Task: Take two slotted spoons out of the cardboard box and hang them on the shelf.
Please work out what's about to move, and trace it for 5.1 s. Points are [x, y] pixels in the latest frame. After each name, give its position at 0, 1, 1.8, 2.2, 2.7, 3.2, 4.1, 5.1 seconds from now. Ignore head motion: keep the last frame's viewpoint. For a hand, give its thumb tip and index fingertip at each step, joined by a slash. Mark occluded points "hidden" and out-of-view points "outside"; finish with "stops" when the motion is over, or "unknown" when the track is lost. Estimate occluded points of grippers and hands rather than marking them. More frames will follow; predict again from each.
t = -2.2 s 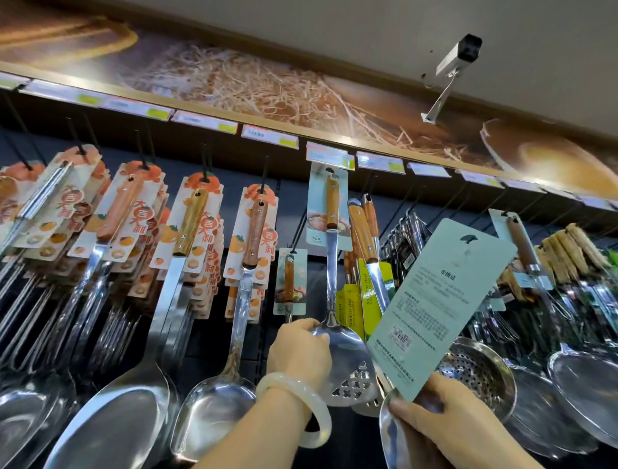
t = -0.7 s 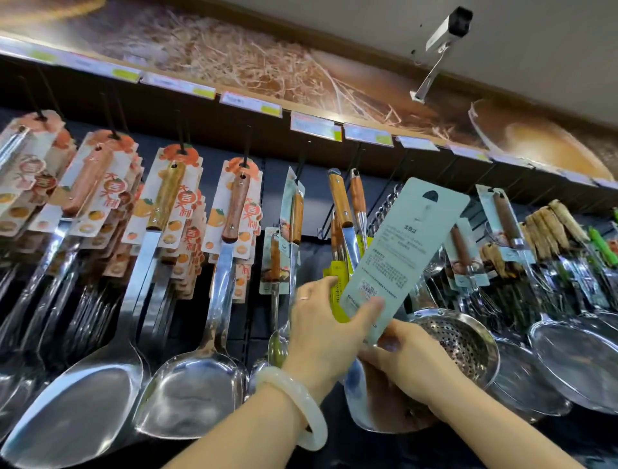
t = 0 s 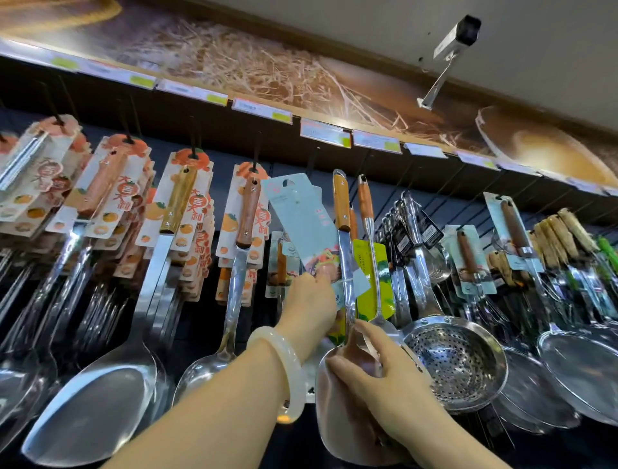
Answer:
wooden-handled steel slotted spoon: [349, 308] [351, 304] [342, 286] [332, 269] [327, 267] [315, 274] [301, 291] [310, 267]
left hand: [322, 268]/[329, 284] [320, 236]/[330, 241] [332, 250]/[337, 222] [324, 234]/[328, 203] [321, 231]/[320, 209] [313, 238]/[316, 225] [294, 339]/[292, 298] [367, 336]/[349, 251]
right hand: [326, 358]/[341, 322] [337, 393]/[342, 363] [324, 328]/[340, 336] [314, 302]/[332, 313] [307, 300]/[327, 308] [295, 306]/[306, 310] [281, 391]/[292, 316] [360, 375]/[366, 291]

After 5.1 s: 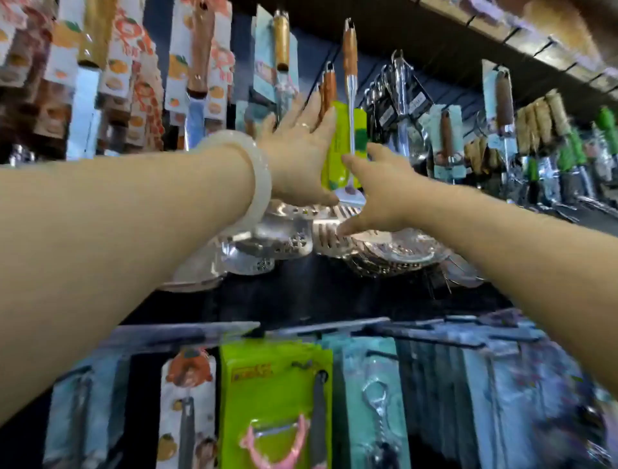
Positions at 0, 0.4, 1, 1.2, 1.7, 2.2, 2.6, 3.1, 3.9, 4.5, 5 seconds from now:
left hand: [342, 194]/[330, 100] outside outside unknown
right hand: [333, 231]/[344, 153] outside unknown

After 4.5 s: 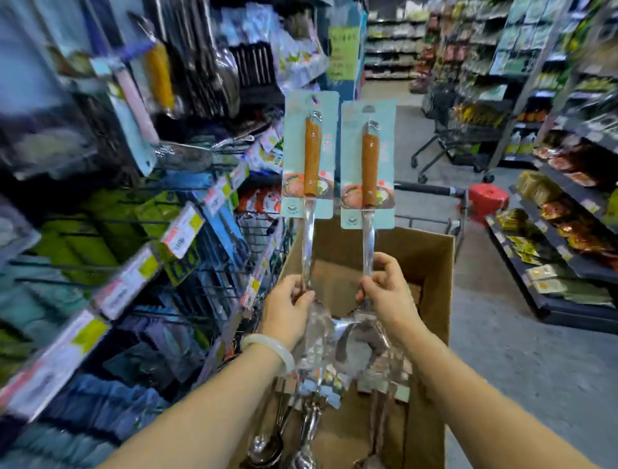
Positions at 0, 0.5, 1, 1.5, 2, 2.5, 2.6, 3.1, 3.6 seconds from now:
left hand: [312, 287]/[310, 292] outside unknown
right hand: [362, 279]/[365, 257] outside unknown

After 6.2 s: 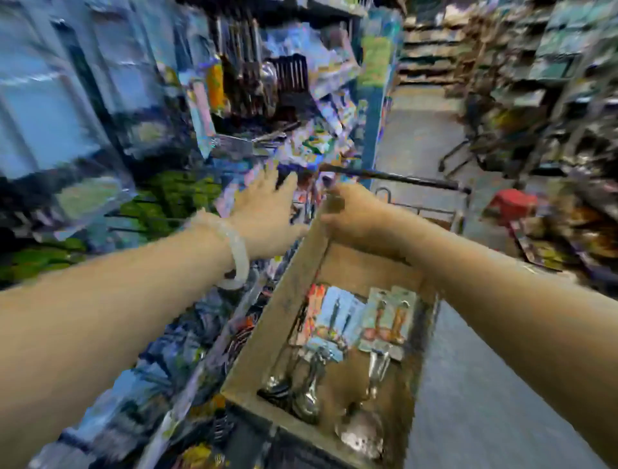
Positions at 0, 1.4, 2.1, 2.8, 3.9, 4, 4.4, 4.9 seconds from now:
wooden-handled steel slotted spoon: [381, 367] [376, 332] [344, 300] [336, 287] hidden hidden hidden hidden
wooden-handled steel slotted spoon: hidden [381, 358] [384, 368] [374, 326] outside outside hidden hidden
left hand: [306, 219]/[288, 161] [364, 370]/[361, 358] [345, 341]/[339, 340] [334, 323]/[330, 321] [140, 58]/[101, 57] outside unknown
right hand: [318, 217]/[328, 204] [366, 341]/[367, 338] [367, 384]/[384, 386] [366, 342]/[365, 335] [231, 37]/outside outside unknown

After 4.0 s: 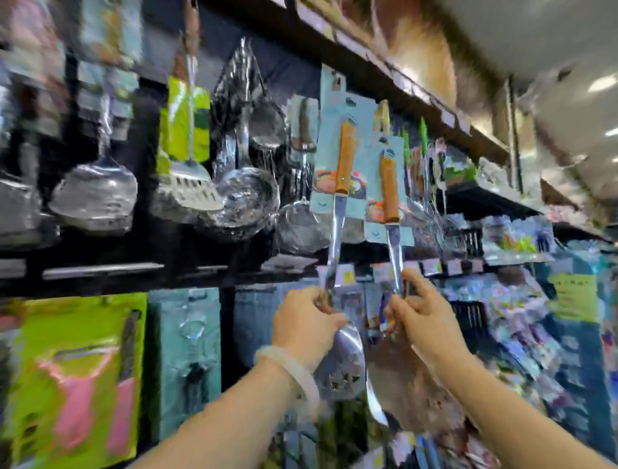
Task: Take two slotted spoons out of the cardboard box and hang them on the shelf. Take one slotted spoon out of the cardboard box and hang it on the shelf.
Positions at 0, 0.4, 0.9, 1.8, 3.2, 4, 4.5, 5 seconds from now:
wooden-handled steel slotted spoon: [335, 247] [100, 47] outside outside [86, 87] [104, 111] hidden hidden
wooden-handled steel slotted spoon: [397, 273] [235, 121] [116, 101] [121, 109] hidden hidden hidden hidden
left hand: [346, 314]/[331, 320] [170, 151]/[128, 145] outside [32, 141]/[0, 143] [123, 146]/[99, 147] [125, 186]/[115, 172] [255, 186]/[242, 141] outside
right hand: [391, 296]/[394, 265] [233, 135]/[243, 110] [115, 111]/[127, 84] [117, 115]/[131, 92] [104, 172]/[68, 122] [123, 192]/[101, 153] [246, 202]/[258, 168] outside

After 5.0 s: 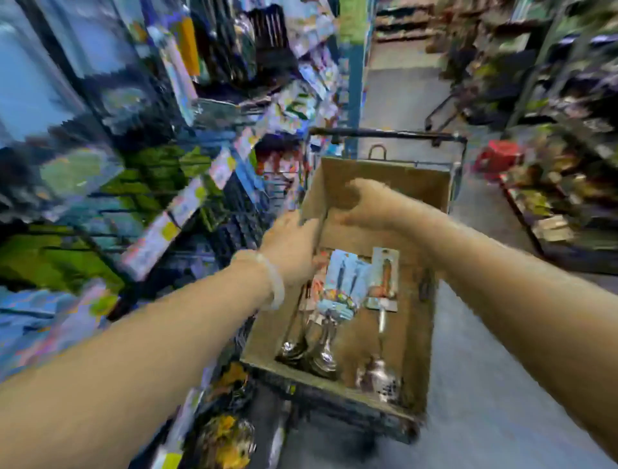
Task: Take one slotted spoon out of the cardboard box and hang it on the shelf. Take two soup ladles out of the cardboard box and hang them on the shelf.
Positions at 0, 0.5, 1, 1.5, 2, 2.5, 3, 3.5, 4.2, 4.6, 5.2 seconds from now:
wooden-handled steel slotted spoon: [381, 324] [381, 316] [384, 318] [377, 242] [326, 94] hidden hidden hidden hidden hidden hidden
left hand: [329, 255]/[313, 219] [370, 340]/[363, 320] [355, 340]/[348, 322] [373, 320]/[354, 285] [337, 212]/[311, 174] outside unknown
right hand: [337, 214]/[348, 199] [363, 321]/[377, 322] [386, 322]/[383, 324] [374, 251]/[374, 252] [319, 183]/[324, 130] outside unknown

